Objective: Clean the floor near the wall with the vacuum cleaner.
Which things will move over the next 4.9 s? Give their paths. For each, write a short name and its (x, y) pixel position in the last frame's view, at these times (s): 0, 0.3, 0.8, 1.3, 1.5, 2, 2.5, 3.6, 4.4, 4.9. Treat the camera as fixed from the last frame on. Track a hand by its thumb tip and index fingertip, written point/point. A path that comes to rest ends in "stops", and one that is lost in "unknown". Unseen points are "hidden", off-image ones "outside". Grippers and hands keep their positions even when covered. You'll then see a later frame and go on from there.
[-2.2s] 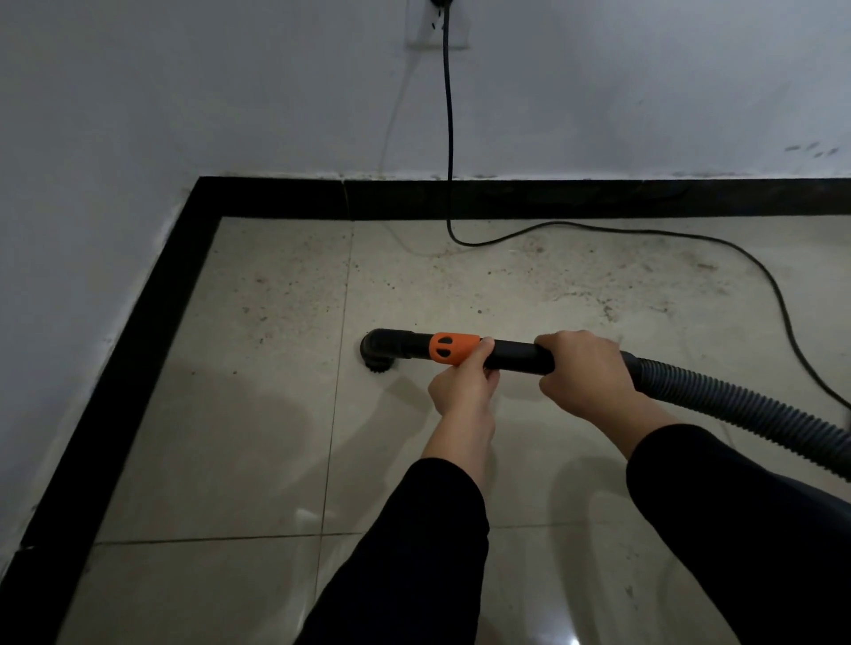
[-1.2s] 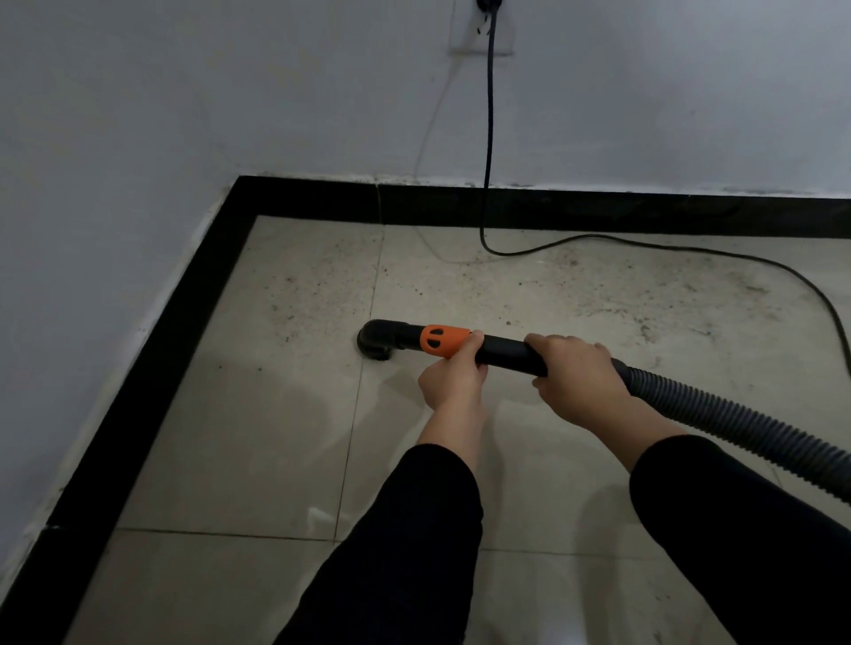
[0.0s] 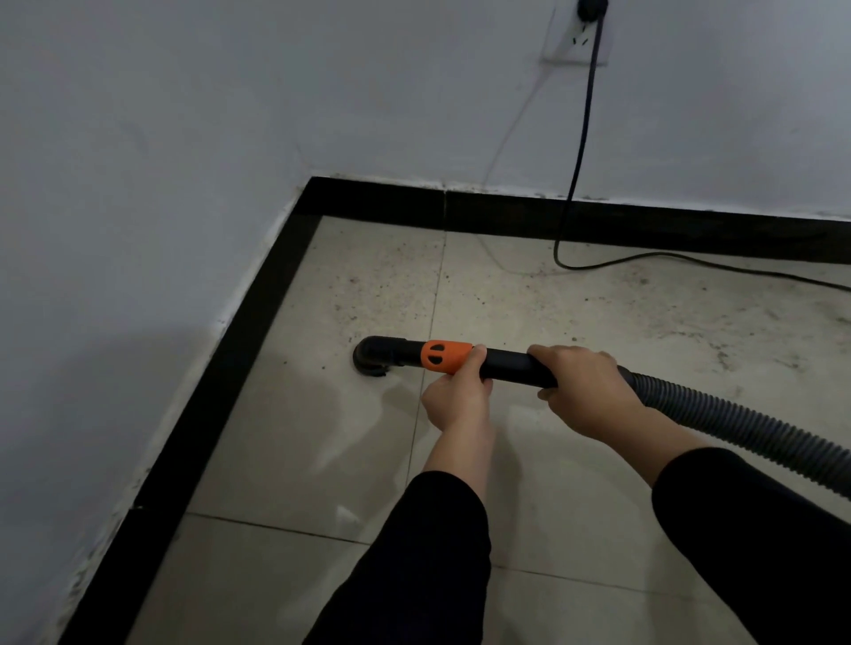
vacuum hose with black and orange handle and brush nozzle: (509, 366) (489, 365) (459, 364) (437, 365) (426, 366) (398, 365) (391, 372) (407, 372) (475, 374) (511, 375)
left hand: (485, 348)/(480, 364) (466, 349)/(459, 363) (435, 348)/(429, 363) (414, 347)/(409, 363) (403, 348)/(397, 364) (375, 352)/(368, 364) (365, 358)/(360, 372) (385, 358)/(379, 366) (452, 356)/(447, 366) (490, 355)/(482, 366)
right hand: (542, 382)/(532, 365) (522, 381)/(513, 363) (494, 379)/(483, 364) (471, 382)/(463, 365) (457, 382)/(450, 364) (428, 381)/(421, 360) (423, 389)/(412, 370) (433, 387)/(427, 358) (509, 389)/(499, 367) (549, 389)/(537, 371)

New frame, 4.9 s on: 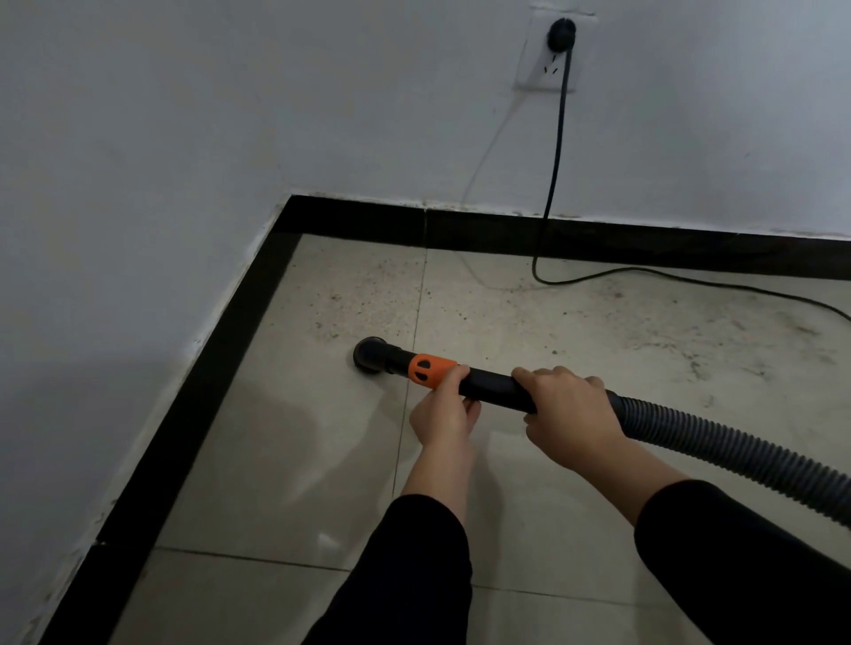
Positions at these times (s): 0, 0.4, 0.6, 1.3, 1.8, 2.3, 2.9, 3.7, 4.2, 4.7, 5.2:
vacuum hose with black and orange handle and brush nozzle: (493, 388) (518, 388) (530, 389) (570, 395) (590, 398) (577, 385) (543, 374) (514, 361) (486, 359) (461, 355) (441, 352)
left hand: (471, 369)/(464, 380) (495, 370)/(488, 381) (506, 368)/(498, 381) (548, 374)/(538, 386) (567, 375)/(557, 387) (556, 361)/(541, 372) (521, 352)/(507, 362) (491, 340)/(481, 351) (463, 342)/(451, 352) (439, 337)/(428, 346) (418, 334)/(408, 344)
right hand: (531, 402)/(519, 384) (557, 405)/(543, 388) (568, 407)/(555, 389) (608, 418)/(597, 397) (628, 422)/(616, 400) (610, 409)/(600, 385) (570, 393)/(564, 373) (543, 377)/(534, 359) (515, 375)/(507, 357) (487, 370)/(482, 355) (467, 366)/(461, 350)

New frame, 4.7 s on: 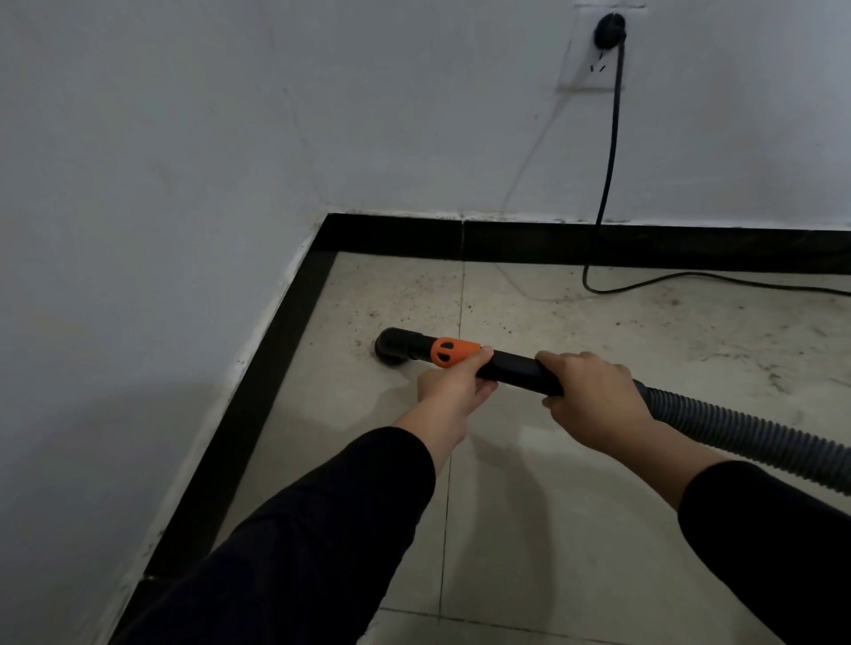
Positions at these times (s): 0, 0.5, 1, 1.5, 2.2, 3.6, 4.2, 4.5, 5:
vacuum hose with black and orange handle and brush nozzle: (519, 371) (496, 368) (469, 368) (440, 366) (414, 370) (427, 371) (459, 377) (476, 377) (505, 376)
left hand: (494, 352)/(480, 361) (471, 349)/(459, 360) (446, 350)/(433, 362) (415, 348)/(404, 361) (390, 354)/(382, 363) (404, 350)/(396, 355) (436, 358)/(428, 363) (452, 358)/(444, 362) (482, 355)/(473, 362)
right hand: (549, 387)/(542, 370) (526, 383)/(518, 366) (497, 381)/(491, 363) (467, 381)/(463, 362) (440, 387)/(434, 357) (460, 395)/(452, 356) (495, 400)/(485, 361) (512, 400)/(502, 362) (538, 397)/(532, 361)

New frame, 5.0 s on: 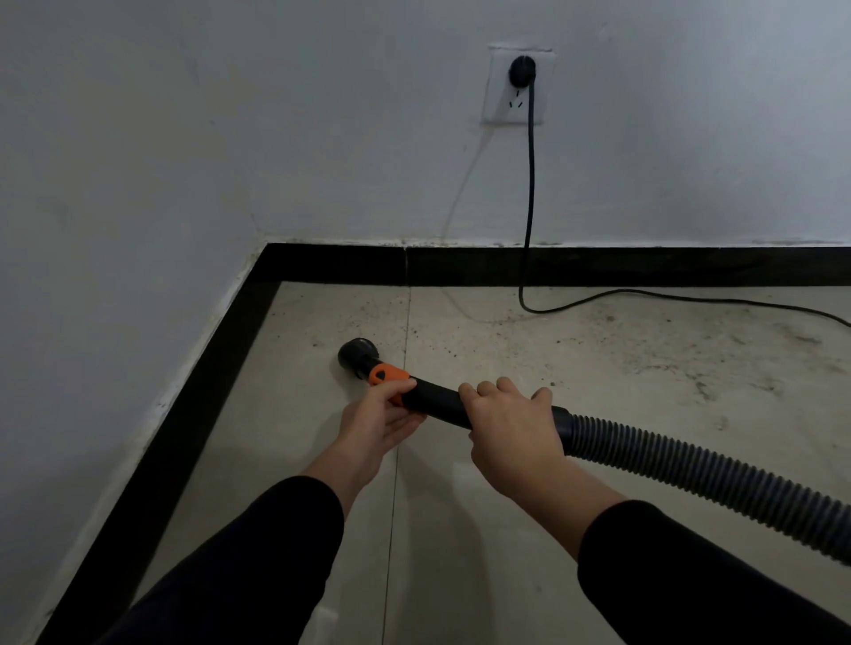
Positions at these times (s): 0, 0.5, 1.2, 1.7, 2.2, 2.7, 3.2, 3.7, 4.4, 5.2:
vacuum hose with black and orange handle and brush nozzle: (440, 403) (470, 400) (502, 398) (500, 392) (484, 380) (479, 372) (456, 372) (429, 375) (397, 376) (361, 376)
left hand: (416, 382)/(410, 389) (445, 379)/(437, 385) (477, 377)/(468, 381) (476, 369)/(469, 376) (461, 358)/(455, 365) (457, 348)/(448, 358) (433, 348)/(425, 360) (406, 351)/(397, 363) (374, 354)/(367, 365) (338, 357)/(331, 367)
right hand: (471, 422)/(465, 386) (502, 419)/(493, 384) (535, 418)/(525, 383) (530, 412)/(522, 379) (511, 401)/(503, 368) (499, 392)/(497, 367) (475, 390)/(474, 368) (449, 391)/(449, 369) (417, 391)/(416, 367) (382, 390)/(380, 364)

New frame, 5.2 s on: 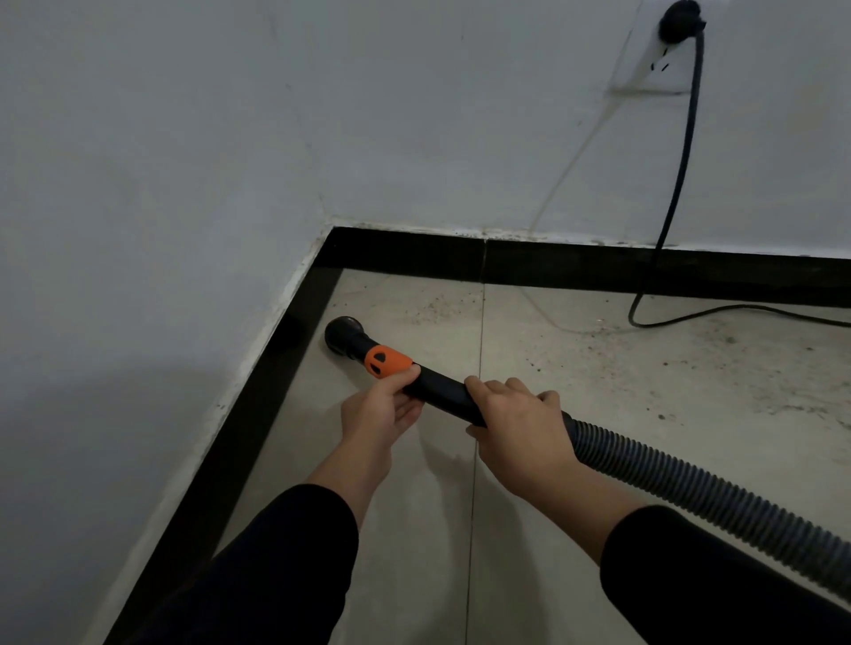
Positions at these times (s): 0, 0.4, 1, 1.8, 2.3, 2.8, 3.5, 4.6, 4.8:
vacuum hose with black and orange handle and brush nozzle: (444, 394) (427, 378) (420, 362) (430, 348) (426, 351) (446, 358) (478, 360) (526, 364) (534, 367)
left hand: (420, 368)/(409, 378) (402, 358)/(398, 368) (398, 351)/(400, 359) (408, 334)/(407, 339) (405, 338)/(406, 341) (424, 345)/(426, 349) (457, 344)/(461, 353) (505, 343)/(508, 354) (513, 344)/(516, 353)
right hand: (470, 414)/(468, 381) (449, 399)/(447, 365) (453, 381)/(441, 349) (456, 365)/(446, 324) (452, 371)/(445, 331) (474, 381)/(466, 340) (505, 385)/(501, 347) (555, 394)/(550, 352) (561, 396)/(557, 357)

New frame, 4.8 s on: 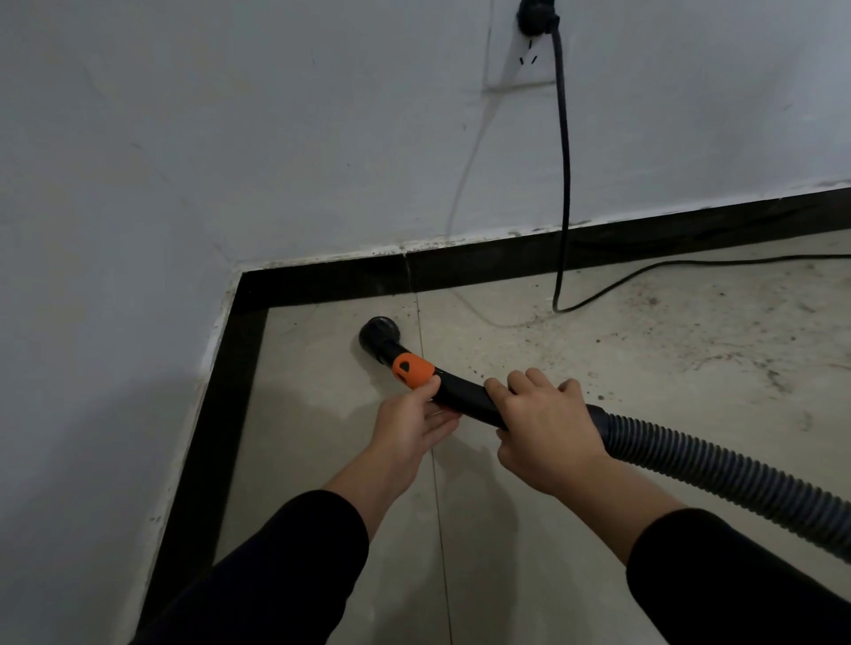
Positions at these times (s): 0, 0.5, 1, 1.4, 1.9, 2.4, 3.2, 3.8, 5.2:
vacuum hose with black and orange handle and brush nozzle: (465, 398) (486, 396) (488, 380) (481, 368) (471, 360) (452, 363) (427, 356) (411, 356) (371, 378)
left hand: (441, 378)/(446, 385) (460, 377)/(467, 383) (464, 361)/(469, 366) (457, 349)/(462, 351) (446, 342)/(452, 342) (428, 346)/(431, 348) (403, 341)/(407, 343) (386, 340)/(389, 345) (344, 362)/(349, 368)
right hand: (495, 424)/(485, 383) (515, 423)/(506, 381) (515, 406)/(507, 363) (506, 392)/(498, 354) (493, 381)/(486, 344) (473, 383)/(465, 348) (447, 372)/(439, 339) (428, 371)/(419, 342) (390, 394)/(380, 367)

